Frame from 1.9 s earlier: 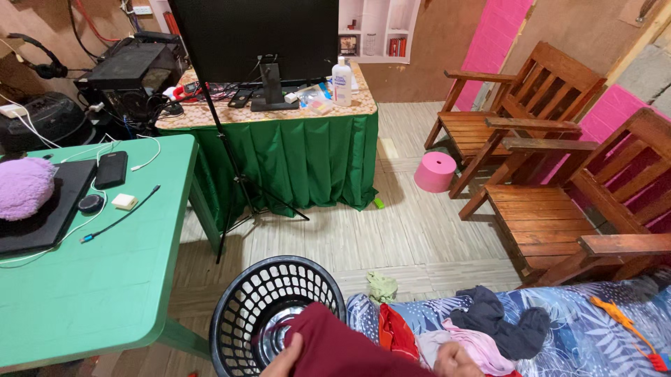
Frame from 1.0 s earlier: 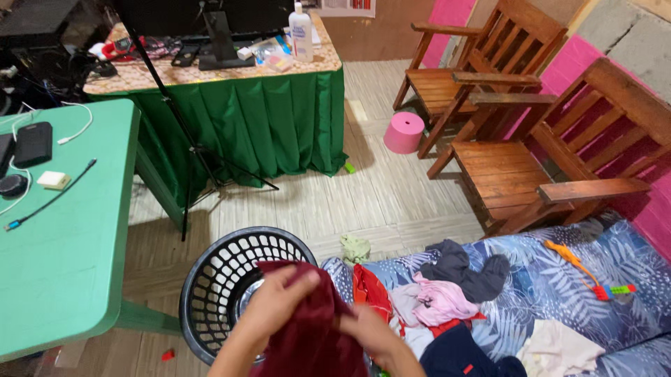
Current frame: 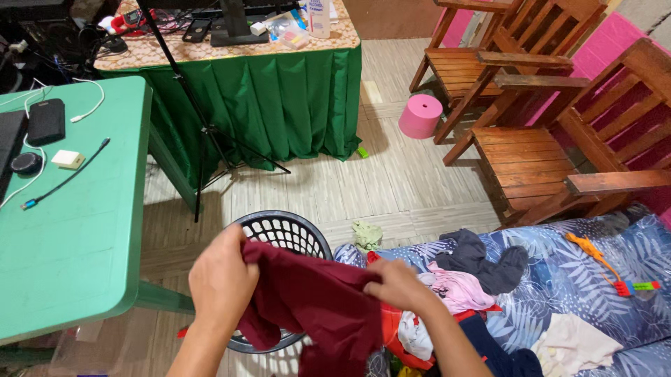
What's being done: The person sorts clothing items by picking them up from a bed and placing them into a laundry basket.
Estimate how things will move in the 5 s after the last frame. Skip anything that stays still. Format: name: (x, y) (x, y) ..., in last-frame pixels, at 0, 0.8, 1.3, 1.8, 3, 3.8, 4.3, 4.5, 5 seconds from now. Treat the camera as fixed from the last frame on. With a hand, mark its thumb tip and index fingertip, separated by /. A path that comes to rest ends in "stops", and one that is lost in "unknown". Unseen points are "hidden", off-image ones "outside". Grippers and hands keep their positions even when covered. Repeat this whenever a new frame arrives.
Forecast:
maroon garment: (312, 304) (327, 281) (255, 282) (261, 272) (288, 249) stops
black plastic laundry basket: (273, 278) (273, 278) (273, 278) (273, 278) (250, 215) (255, 197) (271, 201) (284, 220) (264, 222)
left hand: (248, 253)/(242, 245) (295, 233)/(324, 243) (166, 219)/(180, 220) (283, 287)/(271, 279) (298, 234)/(290, 217) (321, 237)/(313, 208) (334, 251)/(330, 222) (338, 263)/(336, 238) (358, 261)/(359, 247)
right hand: (366, 292)/(363, 279) (346, 275)/(333, 270) (318, 290)/(334, 294) (326, 297)/(336, 283) (325, 231)/(338, 232) (364, 275)/(368, 269) (392, 244)/(390, 241) (398, 235)/(391, 235) (387, 246)/(390, 237)

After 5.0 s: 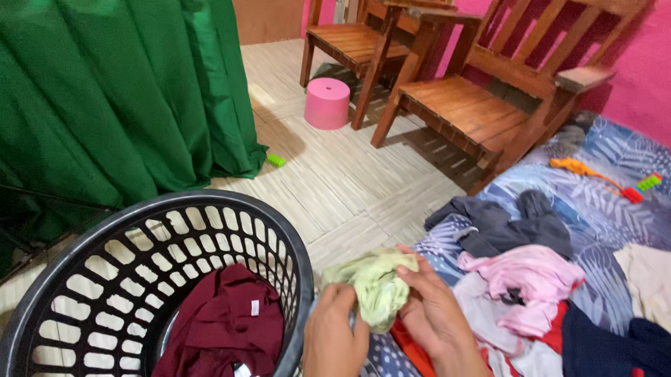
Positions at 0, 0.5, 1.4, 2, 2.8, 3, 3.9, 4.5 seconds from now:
light green garment: (374, 285) outside outside outside outside outside outside outside
left hand: (364, 319)/(355, 290) (400, 288)/(393, 301) (446, 338)/(458, 335) (401, 324)/(406, 323) (416, 352)/(421, 340) (422, 326)/(452, 343) (426, 333)/(426, 317) (419, 335)/(431, 333)
right hand: (405, 270)/(400, 250) (427, 323)/(416, 315) (449, 348)/(447, 324) (502, 338)/(475, 325) (535, 333)/(517, 327) (459, 333)/(448, 337) (456, 374)/(455, 334) (528, 354)/(506, 339)

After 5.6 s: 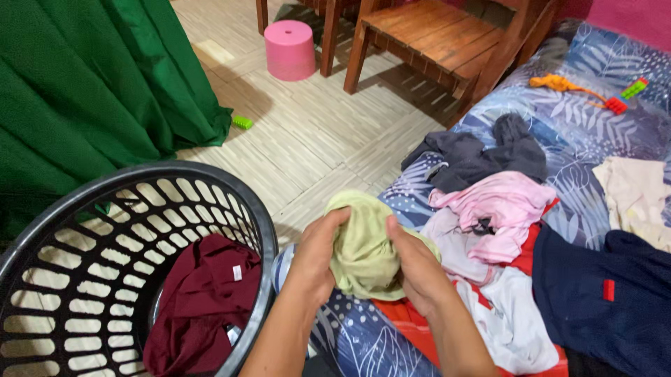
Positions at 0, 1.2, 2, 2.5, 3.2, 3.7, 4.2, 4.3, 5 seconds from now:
light green garment: (367, 246) (393, 259) (341, 258) (357, 254) (304, 243) (262, 236) (231, 234) (215, 243) (219, 276)
left hand: (344, 213)/(361, 213) (365, 248)/(378, 243) (326, 251)/(335, 230) (345, 262)/(360, 247) (324, 222)/(315, 209) (136, 243)/(158, 231) (221, 255)/(214, 236) (216, 266)/(197, 251) (375, 262)/(372, 244)
right hand: (389, 229)/(372, 234) (429, 232)/(418, 223) (441, 214)/(423, 222) (388, 236)/(353, 235) (407, 251)/(426, 217) (382, 218)/(380, 202) (277, 248)/(279, 223) (306, 247)/(307, 231) (472, 244)/(477, 235)

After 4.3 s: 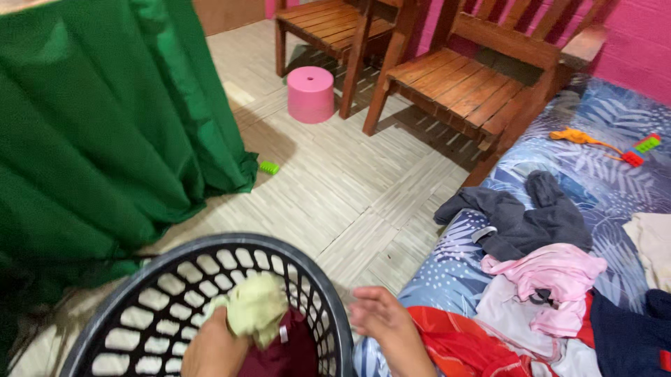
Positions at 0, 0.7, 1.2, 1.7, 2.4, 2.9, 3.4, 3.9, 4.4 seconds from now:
light green garment: (255, 306) (258, 340) stops
pink garment: (550, 281) (550, 281) (550, 281) (577, 330) outside (480, 344) (513, 360) outside outside
left hand: (257, 331)/(234, 313) (425, 329)/(420, 308) (406, 362)/(407, 355) (448, 352)/(436, 329) (451, 313)/(451, 306) (426, 304)/(435, 303) (440, 291)/(436, 269) (446, 319)/(429, 298) (429, 302)/(439, 292)
right hand: (356, 315)/(354, 295) (515, 302)/(518, 292) (527, 312)/(542, 279) (560, 310)/(579, 290) (478, 338)/(475, 327) (453, 310)/(455, 306) (490, 298)/(492, 270) (561, 332)/(537, 330) (450, 301)/(436, 302)

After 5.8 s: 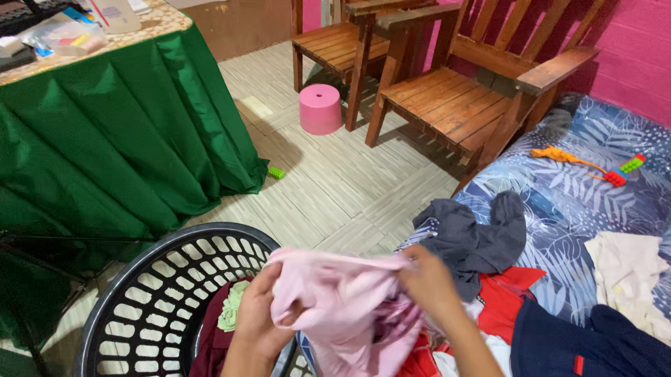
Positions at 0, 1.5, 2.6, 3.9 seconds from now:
pink garment: (346, 306) (296, 304) (339, 257) (213, 321)
small white garment: (446, 361) (446, 361) (446, 361) (459, 355)
left hand: (283, 267)/(305, 260) (225, 249)/(280, 250) (292, 290)/(274, 234) (267, 328)/(287, 328)
right hand: (398, 268)/(400, 250) (352, 314)/(338, 311) (418, 228)/(410, 216) (461, 350)/(448, 342)

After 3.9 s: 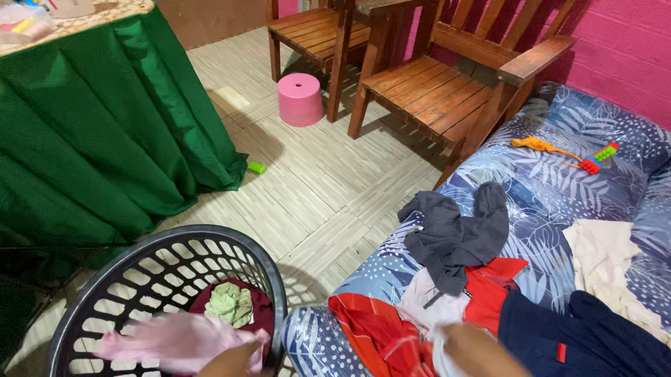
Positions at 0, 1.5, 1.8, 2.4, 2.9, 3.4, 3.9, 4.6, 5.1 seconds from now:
pink garment: (183, 340) (203, 354) stops
small white garment: (446, 351) (376, 313) (380, 311) (389, 282) (353, 295) (340, 295) (299, 284) (343, 297) (291, 284)
left hand: (249, 335)/(270, 332) (374, 314)/(381, 323) (357, 305)/(358, 320) (323, 296)/(329, 288) (317, 260)/(356, 259) (303, 284)/(302, 290) (218, 251)/(238, 249) (322, 281)/(344, 290) (171, 258)/(192, 267)
right hand: (446, 341)/(433, 333) (380, 313)/(378, 302) (407, 291)/(407, 286) (442, 232)/(429, 232) (400, 270)/(383, 264) (392, 277)/(384, 264) (399, 282)/(401, 286) (382, 285)/(377, 279) (422, 295)/(411, 285)

